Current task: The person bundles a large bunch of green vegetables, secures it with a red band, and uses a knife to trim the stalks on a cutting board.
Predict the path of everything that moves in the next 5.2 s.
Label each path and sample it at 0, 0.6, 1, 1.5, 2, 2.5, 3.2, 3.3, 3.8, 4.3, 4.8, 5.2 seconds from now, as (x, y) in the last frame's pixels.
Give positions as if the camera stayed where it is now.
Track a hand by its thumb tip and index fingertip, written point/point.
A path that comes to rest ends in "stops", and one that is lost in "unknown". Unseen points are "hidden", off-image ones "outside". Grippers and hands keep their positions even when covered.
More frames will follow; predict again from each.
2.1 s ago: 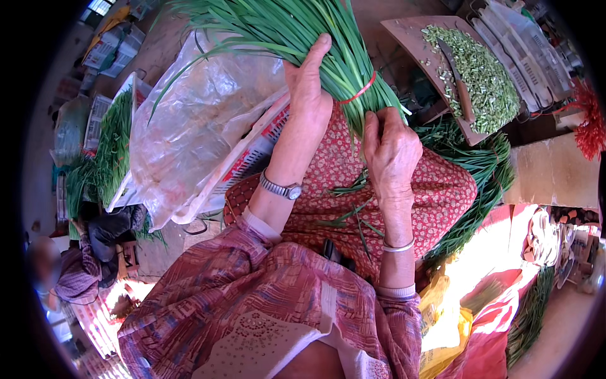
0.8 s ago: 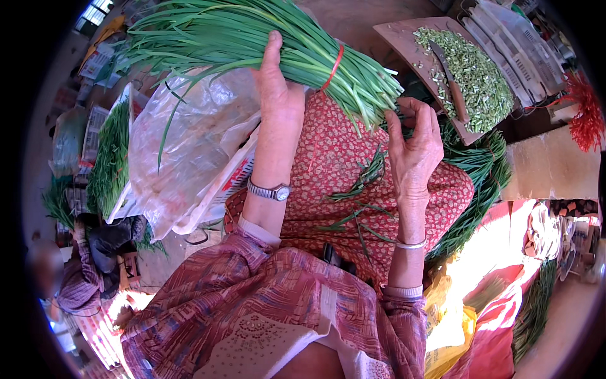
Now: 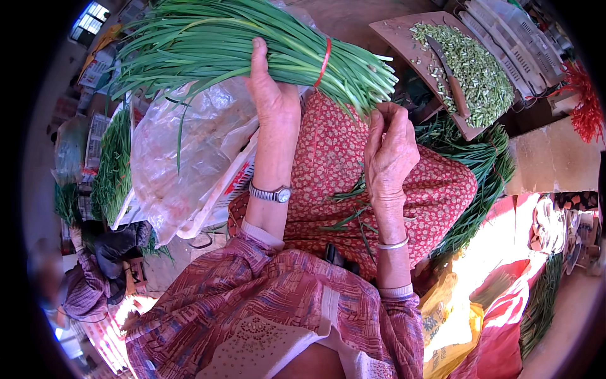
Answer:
bunch of green chives tied with a red band: (254, 47) (259, 48) (234, 54) (243, 47) (241, 47) (245, 40) (249, 47) (245, 45) (251, 48) (249, 52) (256, 48) (256, 49)
left hand: (257, 43)/(262, 36) (262, 44)/(263, 37) (226, 50)/(233, 42) (241, 48)/(250, 38) (238, 47)/(245, 39) (246, 43)/(248, 36) (251, 45)/(255, 37) (249, 46)/(251, 37) (260, 42)/(254, 33) (262, 44)/(259, 38) (259, 44)/(262, 38) (270, 47)/(267, 41)
right hand: (377, 113)/(383, 106) (374, 99)/(380, 104) (418, 138)/(424, 135) (366, 102)/(368, 97) (371, 107)/(379, 110) (360, 105)/(368, 104) (374, 100)/(378, 95) (386, 112)/(390, 108) (350, 118)/(359, 108) (356, 116)/(361, 107) (354, 111)/(359, 106) (353, 104)/(357, 101)

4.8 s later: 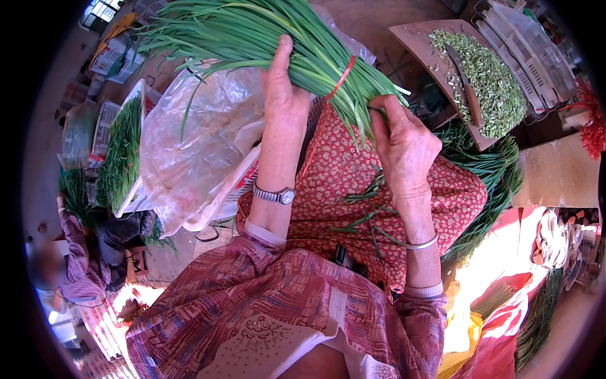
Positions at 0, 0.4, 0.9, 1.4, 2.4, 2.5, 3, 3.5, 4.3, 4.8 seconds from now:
bunch of green chives tied with a red band: (279, 43) (279, 44) (266, 49) (256, 50) (285, 29) (296, 26) (325, 27) (308, 101) (313, 113) (306, 114)
left hand: (283, 39)/(285, 34) (294, 43)/(289, 37) (284, 46)/(278, 40) (272, 45)/(265, 42) (313, 53)/(301, 43) (325, 56)/(312, 46) (301, 62)/(305, 49) (276, 127)/(280, 119) (286, 136)/(289, 125) (265, 133)/(269, 123)
right hand: (376, 113)/(381, 109) (374, 107)/(378, 104) (371, 99)/(375, 103) (393, 94)/(399, 90) (350, 132)/(377, 68) (362, 110)/(388, 57) (341, 52)/(354, 24) (349, 140)/(350, 120) (369, 130)/(379, 112) (413, 142)/(413, 130)

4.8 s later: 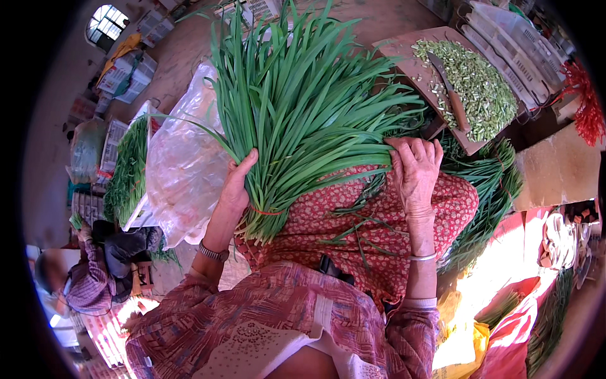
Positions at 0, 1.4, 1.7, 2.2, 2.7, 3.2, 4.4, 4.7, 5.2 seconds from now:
bunch of green chives tied with a red band: (289, 133) (388, 78) (358, 28) (257, 76) (282, 110) (301, 126) (301, 134) (309, 135) (309, 142)
left hand: (254, 152)/(259, 143) (337, 79)/outside (385, 73)/(352, 7) (171, 36)/outside (201, 43)/(315, 1) (236, 49)/(321, 22) (247, 56)/(326, 42) (246, 60)/(334, 50) (254, 61)/(339, 55)
right hand: (392, 152)/(390, 140) (379, 85)/(408, 59) (341, 81)/(402, 27) (354, 206)/(349, 177) (365, 93)/(364, 76) (319, 89)/(323, 62) (322, 115)/(334, 109) (353, 49)/(356, 35) (346, 65)/(346, 41)

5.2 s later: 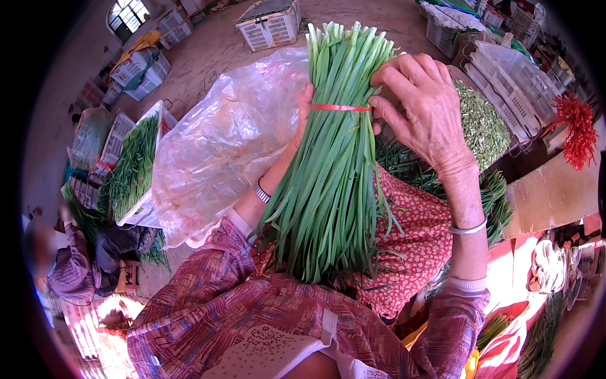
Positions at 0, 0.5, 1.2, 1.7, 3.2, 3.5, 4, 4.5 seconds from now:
bunch of green chives tied with a red band: (333, 159) (332, 164) (328, 164) (327, 159) (321, 161) (326, 156) (346, 163) (350, 165)
left hand: (295, 81)/(367, 88) (302, 84)/(373, 96) (289, 96)/(373, 101) (285, 95)/(367, 98) (286, 91)/(365, 97) (299, 89)/(360, 95) (347, 100)/(378, 110) (353, 105)/(383, 110)
right hand: (379, 98)/(383, 80) (383, 112)/(386, 95) (452, 34)/(460, 31) (401, 75)/(400, 68) (455, 27)/(466, 28) (490, 61)/(493, 56) (405, 63)/(406, 55) (450, 21)/(456, 19)

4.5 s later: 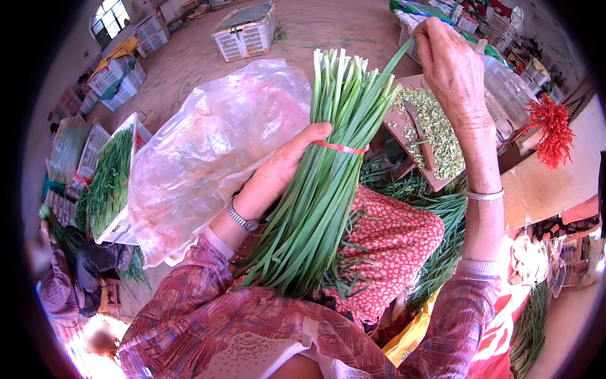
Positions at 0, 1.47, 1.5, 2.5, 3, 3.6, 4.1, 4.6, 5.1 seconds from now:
bunch of green chives tied with a red band: (324, 182) (261, 161) (265, 165) (281, 183) (276, 186) (280, 187) (273, 191) (369, 104) (290, 106)
left hand: (327, 125)/(356, 126) (305, 155)/(310, 118) (308, 159)/(313, 121) (321, 187)/(312, 138) (274, 216)/(255, 161) (274, 216)/(259, 164) (242, 221)/(227, 181) (240, 188)/(238, 171) (272, 94)/(295, 89)
right hand: (426, 38)/(433, 36) (395, 123)/(399, 117) (383, 131)/(389, 123) (364, 164)/(366, 156) (339, 164)/(335, 157) (446, 157)/(454, 133) (317, 192)/(290, 156) (389, 157)/(412, 118) (327, 161)/(346, 108)

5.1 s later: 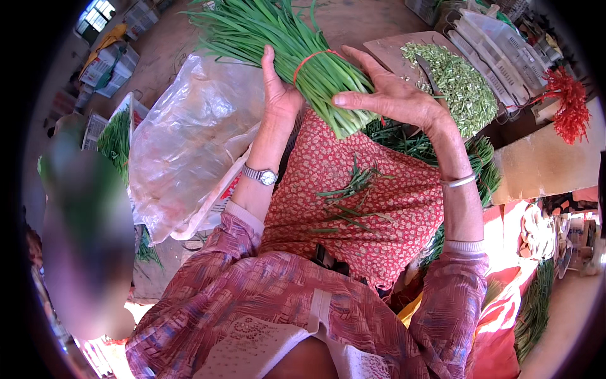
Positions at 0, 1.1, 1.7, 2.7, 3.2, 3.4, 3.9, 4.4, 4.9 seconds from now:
bunch of green chives tied with a red band: (294, 57) (279, 54) (349, 81) (312, 92) (309, 93) (306, 96) (305, 93) (332, 88) (327, 80)
left hand: (272, 45)/(298, 40) (272, 57)/(297, 53) (311, 94)/(329, 93) (309, 99)/(315, 89) (307, 104)/(311, 94) (308, 106)/(312, 97) (305, 107)/(309, 99) (310, 70)/(323, 70) (330, 107)/(327, 89)
right hand: (340, 112)/(358, 57) (332, 107)/(366, 65) (361, 123)/(359, 102) (364, 96)/(369, 81) (330, 89)/(326, 69) (332, 92)/(330, 76) (394, 45)/(400, 41) (379, 124)/(387, 89) (373, 25)/(366, 15)

